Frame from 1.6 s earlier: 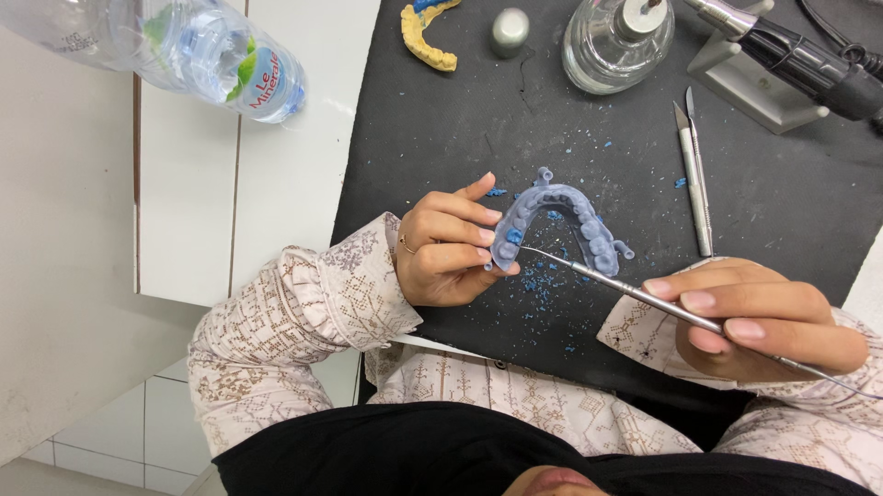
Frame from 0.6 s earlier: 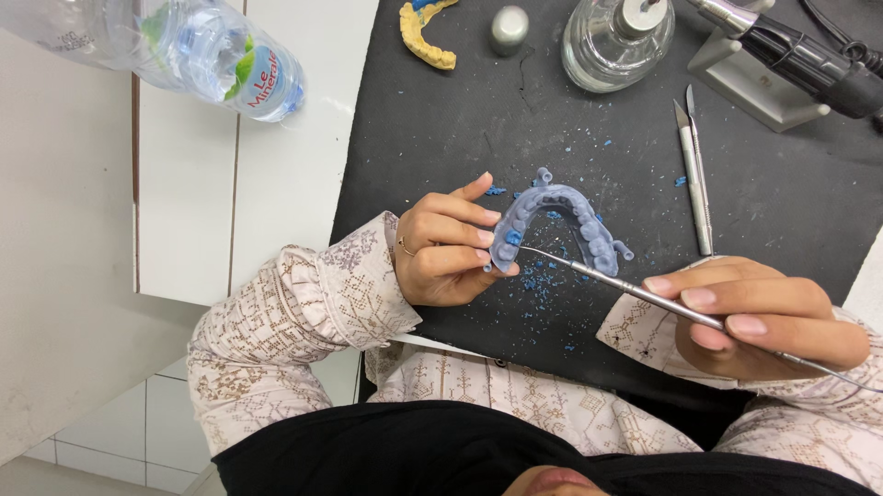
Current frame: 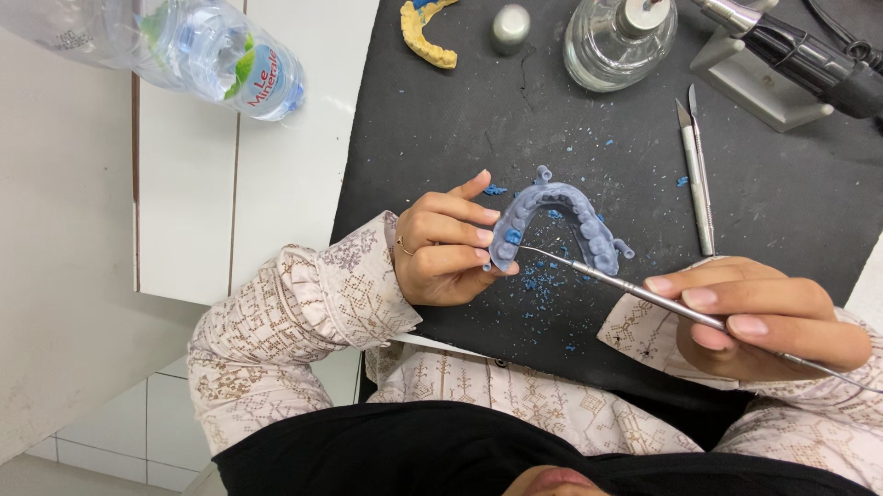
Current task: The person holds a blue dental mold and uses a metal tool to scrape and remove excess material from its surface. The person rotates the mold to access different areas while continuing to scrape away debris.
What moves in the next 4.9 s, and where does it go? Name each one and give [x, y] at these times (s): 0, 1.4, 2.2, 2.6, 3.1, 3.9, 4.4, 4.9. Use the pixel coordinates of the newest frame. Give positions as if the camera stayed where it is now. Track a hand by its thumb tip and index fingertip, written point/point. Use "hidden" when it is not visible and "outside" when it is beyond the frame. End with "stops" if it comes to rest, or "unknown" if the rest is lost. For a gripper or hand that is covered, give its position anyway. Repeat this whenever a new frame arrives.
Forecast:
blue dental arch mold: [555, 196] [573, 225] [535, 240] [537, 248] [538, 250] [502, 170] [490, 135] [491, 135]
double-ended metal dental tool: [693, 316] [730, 361] [742, 99] [743, 99] [744, 100] [729, 126] [579, 225] [575, 222]
left hand: [518, 270]/[482, 254] [513, 255]/[486, 257] [488, 219]/[480, 189] [493, 228]/[489, 197] [495, 229]/[494, 200] [443, 151]/[438, 113] [428, 123]/[415, 87] [431, 123]/[417, 90]
right hand: [695, 320]/[748, 308] [793, 408]/[797, 373] [745, 94]/[787, 93] [745, 94]/[781, 95] [746, 101]/[784, 99] [726, 129]/[763, 125] [587, 230]/[587, 229] [581, 223]/[582, 225]

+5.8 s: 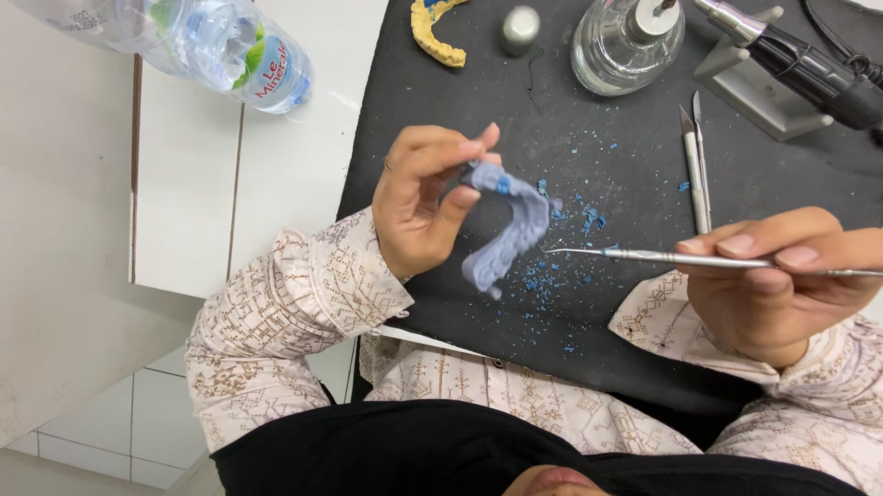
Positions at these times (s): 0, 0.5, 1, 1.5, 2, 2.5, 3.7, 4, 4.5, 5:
blue dental arch mold: [530, 214] [526, 288] [525, 293] [525, 293] [523, 293] [523, 293] [571, 273] [582, 237] [586, 230] [588, 227]
double-ended metal dental tool: [717, 262] [718, 281] [717, 283] [716, 281] [715, 281] [710, 283] [767, 139] [731, 117] [731, 109] [722, 103]
left hand: [475, 192]/[475, 147] [495, 255]/[516, 205] [498, 261]/[522, 215] [498, 260]/[522, 215] [499, 259]/[520, 217] [498, 260]/[519, 218] [513, 270]/[516, 247] [516, 258]/[511, 252] stops
right hand: [764, 266]/[790, 248] [777, 285]/[812, 257] [757, 276]/[790, 259] [749, 277]/[784, 257] [755, 278]/[789, 261] [747, 279]/[784, 263] [804, 175]/[836, 161] [731, 120]/[745, 126] [714, 108]/[722, 113] [710, 109]/[724, 114]

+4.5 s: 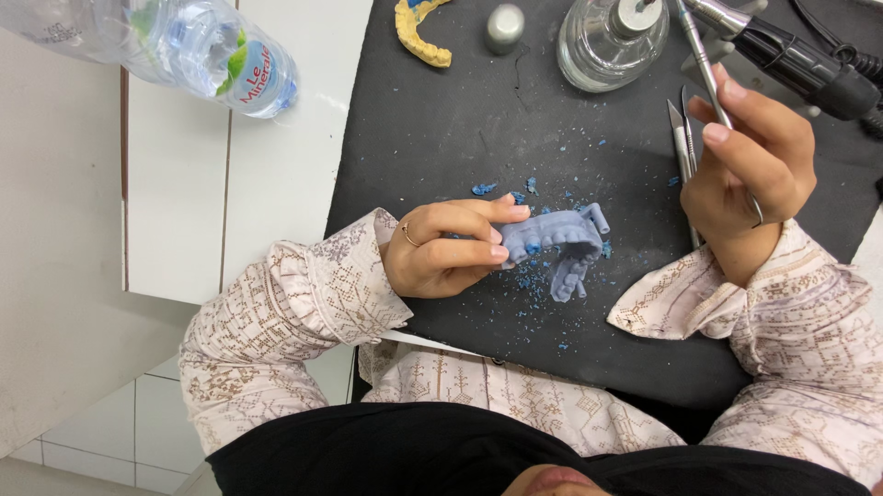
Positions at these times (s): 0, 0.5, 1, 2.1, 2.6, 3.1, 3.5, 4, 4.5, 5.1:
blue dental arch mold: [577, 230] [579, 227] [579, 223] [568, 210] [553, 222] [501, 160] [502, 162] [498, 163] [506, 292] [503, 294]
double-ended metal dental tool: [717, 105] [709, 100] [705, 97] [708, 110] [742, 147] [598, 209] [596, 201] [605, 167] [684, 209] [666, 215]
left hand: [509, 260]/[499, 247] [507, 262]/[500, 249] [510, 260]/[499, 247] [492, 243]/[477, 212] [483, 211]/[479, 179] [435, 139]/[425, 97] [440, 139]/[427, 115] [433, 134]/[423, 108] [495, 229]/[501, 214] [497, 234]/[500, 224]
right hand: [702, 104]/[708, 109] [698, 105]/[711, 111] [697, 103]/[710, 106] [696, 102]/[717, 108] [755, 147]/[839, 123] [591, 216]/[618, 198] [588, 205]/[616, 187] [635, 159]/[648, 137] [731, 196]/[744, 173] [708, 201]/[724, 170]

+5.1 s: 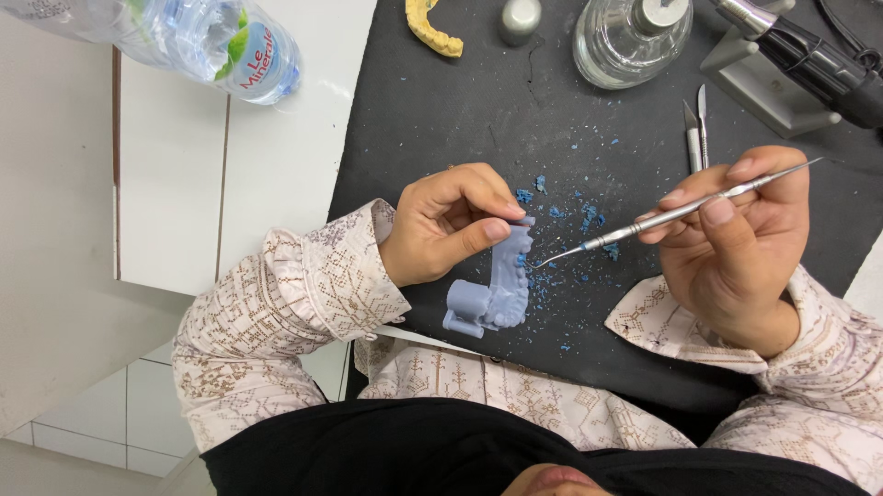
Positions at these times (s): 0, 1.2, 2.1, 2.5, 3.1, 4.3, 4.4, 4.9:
blue dental arch mold: [508, 292] [505, 294] [507, 301] [507, 301] [507, 302] [548, 292] [552, 288] [590, 231]
double-ended metal dental tool: [676, 214] [675, 214] [671, 218] [670, 219] [667, 220] [741, 219] [750, 207] [805, 64]
left hand: [503, 230]/[506, 220] [502, 231]/[505, 221] [502, 240]/[504, 229] [502, 240]/[504, 229] [503, 242]/[504, 230] [512, 254]/[539, 237] [511, 253]/[536, 239] [513, 252]/[506, 233]
right hand: [720, 200]/[738, 169] [717, 201]/[737, 167] [714, 204]/[733, 170] [712, 205]/[732, 176] [710, 206]/[730, 176] [807, 198]/[826, 172] [817, 188]/[832, 167] [854, 81]/[875, 60]

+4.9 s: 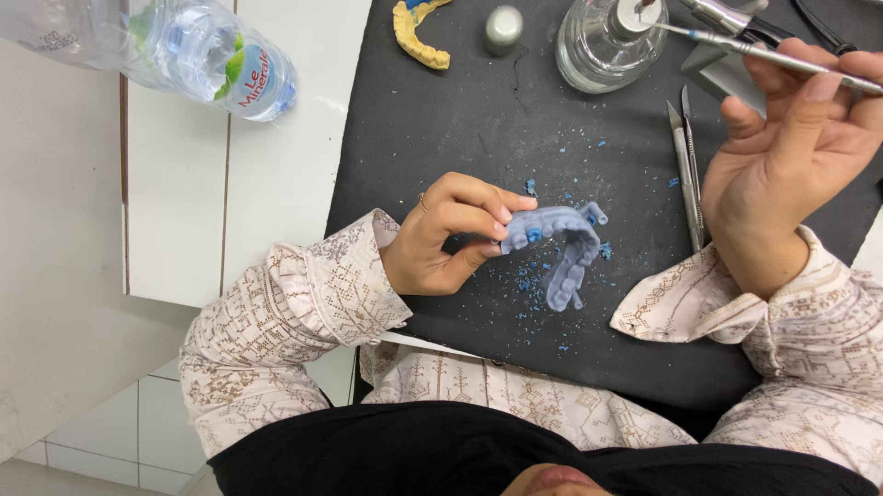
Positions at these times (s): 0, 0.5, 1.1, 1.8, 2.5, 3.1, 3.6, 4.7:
blue dental arch mold: [577, 227] [577, 216] [541, 153] [488, 105] [494, 104] [503, 109] [552, 187] [554, 196]
double-ended metal dental tool: [780, 59] [781, 69] [763, 72] [643, 164] [579, 182] [670, 216] [706, 239] [717, 231]
left hand: [503, 251]/[495, 232] [506, 251]/[495, 241] [482, 207]/[464, 189] [440, 171]/[410, 158] [447, 167]/[420, 156] [452, 173]/[427, 156] [485, 233]/[469, 210] [499, 242]/[486, 225]
right hand: [827, 74]/[846, 53] [799, 87]/[848, 68] [782, 90]/[831, 73] [652, 162]/[669, 147] [599, 181]/[605, 161] [717, 203]/[725, 185] [774, 249]/[798, 218] [801, 234]/[805, 205]

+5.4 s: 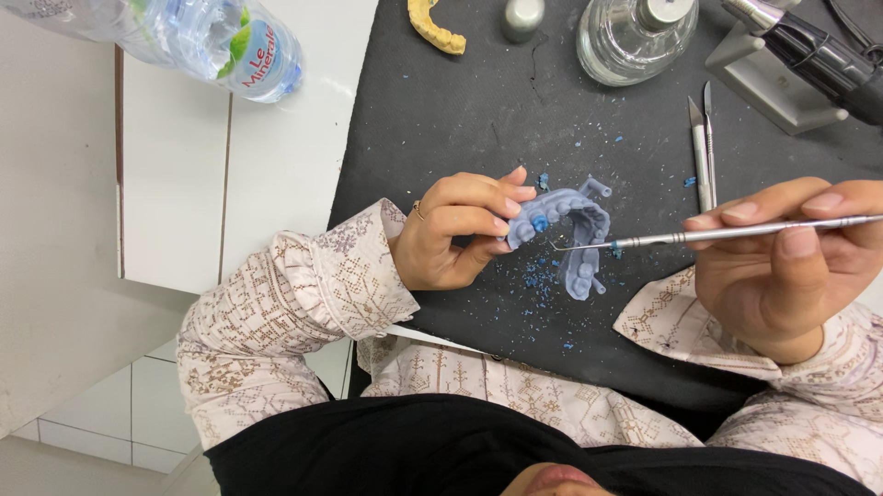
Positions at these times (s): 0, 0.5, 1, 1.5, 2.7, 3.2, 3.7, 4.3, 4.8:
blue dental arch mold: [575, 207] [584, 238] [582, 264] [572, 216] hidden [565, 187] [571, 187] [576, 216] [574, 221]
double-ended metal dental tool: [731, 231] [736, 227] [735, 223] [764, 188] [819, 35] [814, 34] [774, 160] [737, 242] [727, 238]
left hand: [513, 247]/[498, 225] [507, 225]/[507, 198] [509, 237]/[513, 209] [511, 236]/[508, 210] unknown
right hand: [796, 228]/[818, 196] [816, 218]/[829, 186] [803, 211]/[810, 185] [858, 184]/[845, 163] [873, 63]/[871, 44] [869, 61]/[872, 41] [853, 165]/[845, 153] [817, 232]/[835, 196] [788, 227]/[812, 193]

